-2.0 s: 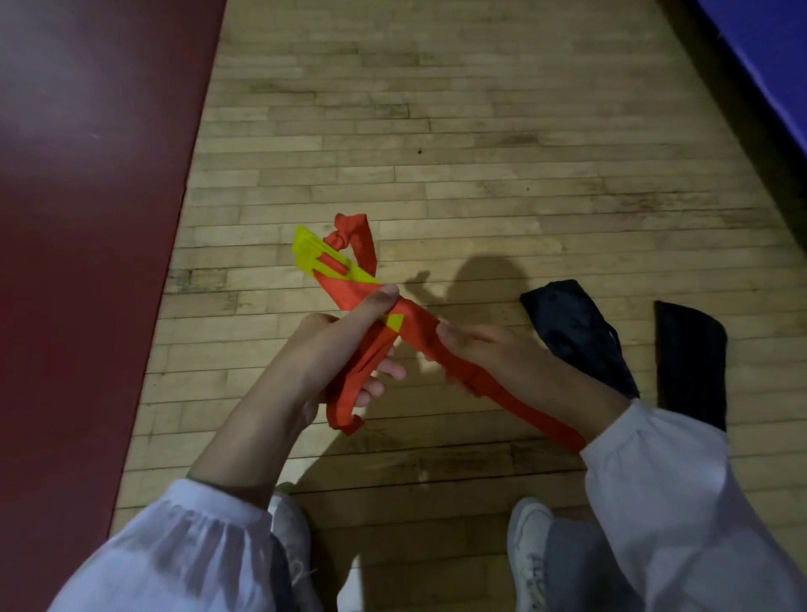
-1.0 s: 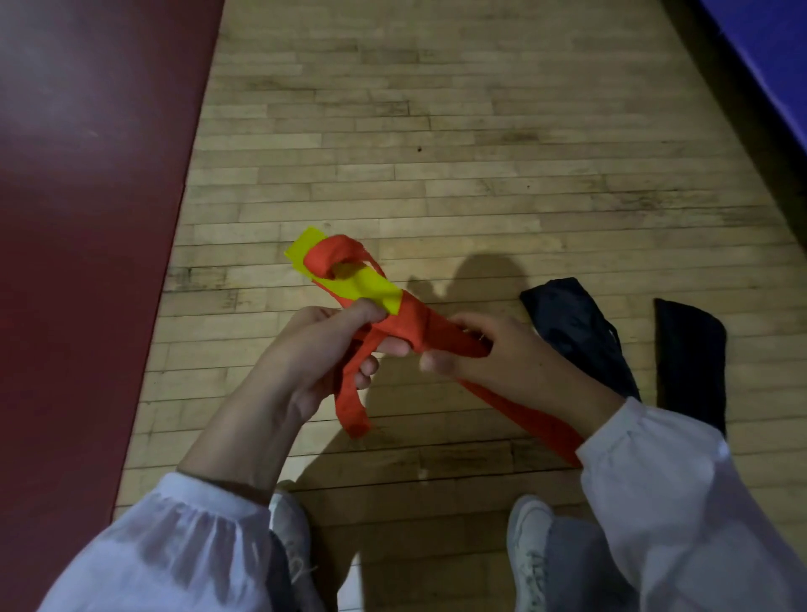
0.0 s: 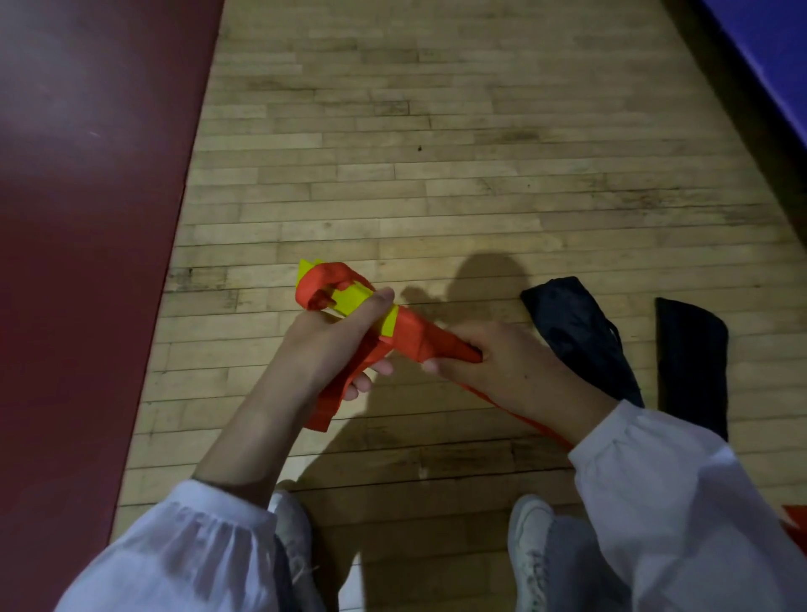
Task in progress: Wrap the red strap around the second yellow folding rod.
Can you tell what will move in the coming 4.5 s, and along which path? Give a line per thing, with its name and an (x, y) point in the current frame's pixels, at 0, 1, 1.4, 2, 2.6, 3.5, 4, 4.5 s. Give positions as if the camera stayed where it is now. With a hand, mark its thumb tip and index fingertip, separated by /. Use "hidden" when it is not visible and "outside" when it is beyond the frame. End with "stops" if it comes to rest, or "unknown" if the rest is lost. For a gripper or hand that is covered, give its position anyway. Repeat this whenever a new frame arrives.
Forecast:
yellow folding rod wrapped in red strap: (460, 352) (470, 369) (460, 350) (482, 396) (456, 350) (466, 338) (472, 341) (453, 358)
left hand: (393, 283)/(393, 332) (395, 287)/(395, 333) (382, 311)/(393, 335) (383, 325)/(401, 347) (382, 283)/(387, 323) (380, 293)/(384, 341) (396, 312)/(397, 342) (402, 309)/(397, 330)
right hand: (418, 360)/(447, 376) (430, 328)/(416, 328) (425, 349)/(418, 322) (423, 342)/(431, 357) (417, 353)/(427, 352) (434, 327)/(431, 329) (430, 345)/(438, 336) (410, 367)/(415, 346)

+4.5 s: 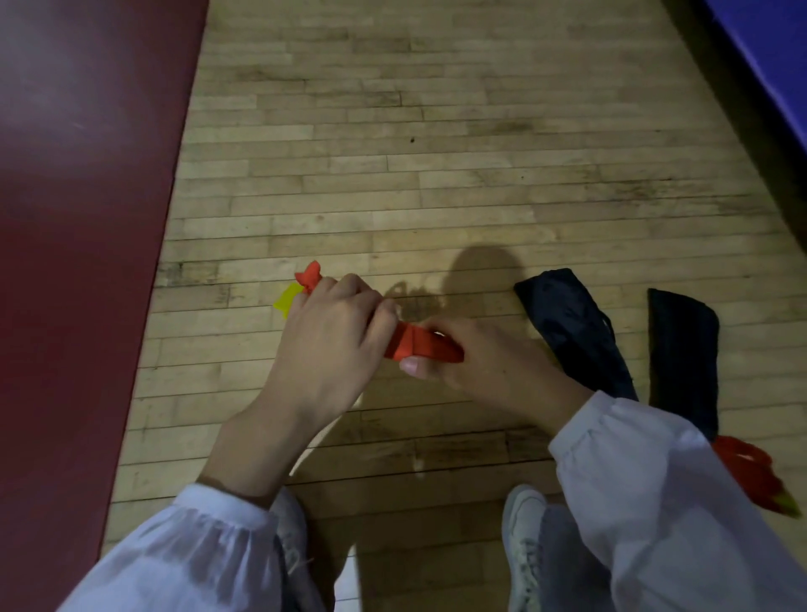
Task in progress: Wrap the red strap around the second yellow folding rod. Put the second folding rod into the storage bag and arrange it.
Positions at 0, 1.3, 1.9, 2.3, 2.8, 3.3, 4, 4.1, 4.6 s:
yellow folding rod wrapped in red strap: (444, 348) outside outside outside outside outside outside outside (677, 498)
black storage bag with carry loop: (580, 337) (580, 337) (580, 337) (580, 337) (580, 337) (580, 337) (580, 337) (580, 337) (582, 354)
black storage bag: (683, 363) (683, 363) (683, 363) (683, 363) (683, 363) (686, 411) (716, 426) (714, 410) (714, 410)
left hand: (390, 300)/(387, 321) (776, 495)/(780, 476) (699, 559)/(711, 547) (690, 544)/(699, 531) (685, 550)/(674, 539) (686, 539)/(696, 525) (691, 532)/(698, 538) (681, 502)/(673, 502) (637, 498)/(645, 469)
right hand: (401, 359)/(406, 337) (743, 521)/(738, 488) (778, 586)/(762, 580) (756, 594)/(751, 583) (746, 595)/(743, 594) (716, 594)/(722, 585) (705, 598)/(713, 585) (697, 580)/(706, 565) (678, 511)/(687, 501)

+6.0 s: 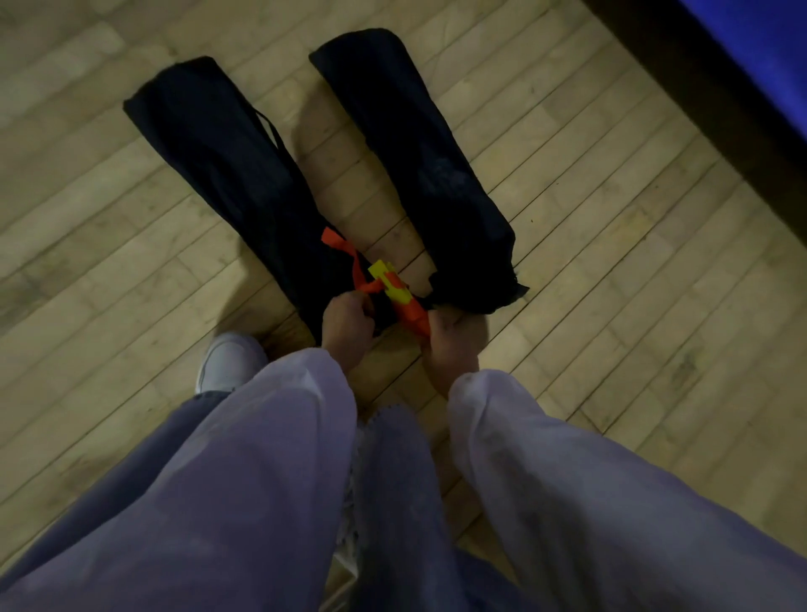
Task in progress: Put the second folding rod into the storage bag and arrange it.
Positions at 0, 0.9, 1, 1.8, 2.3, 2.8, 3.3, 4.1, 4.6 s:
yellow folding rod wrapped in red strap: (417, 323) (433, 329) (427, 332) (424, 336) (403, 355) (374, 340) (371, 324) (416, 375) (368, 331)
black storage bag with carry loop: (258, 202) (234, 203) (236, 204) (236, 210) (241, 208) (233, 202) (228, 200) (260, 190) (227, 175)
left hand: (357, 316)/(368, 313) (332, 326)/(337, 299) (336, 337)/(346, 291) (361, 342)/(356, 315) (327, 280)/(327, 294) (339, 270)/(335, 285) (308, 290)/(304, 271) (370, 298)/(355, 292) (311, 262)/(288, 257)
right hand: (431, 334)/(431, 320) (427, 343)/(445, 321) (423, 346)/(440, 330) (421, 351)/(437, 327) (406, 372)/(412, 343) (384, 352)/(387, 337) (384, 342)/(382, 316) (369, 265)/(382, 254) (357, 278)/(349, 292)

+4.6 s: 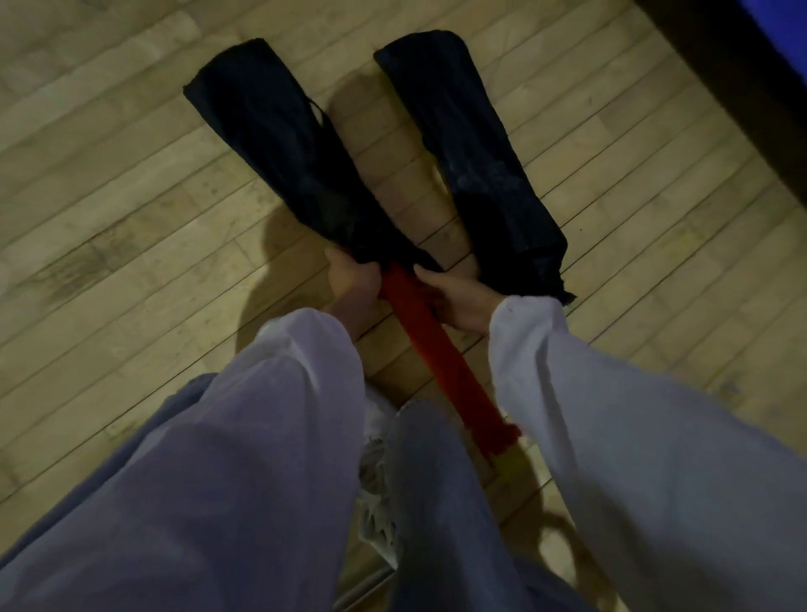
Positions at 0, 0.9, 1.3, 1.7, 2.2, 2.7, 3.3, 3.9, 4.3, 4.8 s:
yellow folding rod wrapped in red strap: (420, 326) (456, 328) (472, 330) (488, 341) (496, 348) hidden hidden hidden hidden hidden
black storage bag with carry loop: (309, 164) (346, 180) (361, 187) (366, 194) (373, 201) (354, 105) hidden hidden hidden hidden
black storage bag: (482, 169) (482, 169) (482, 169) (479, 163) (419, 186) (476, 33) hidden hidden hidden hidden

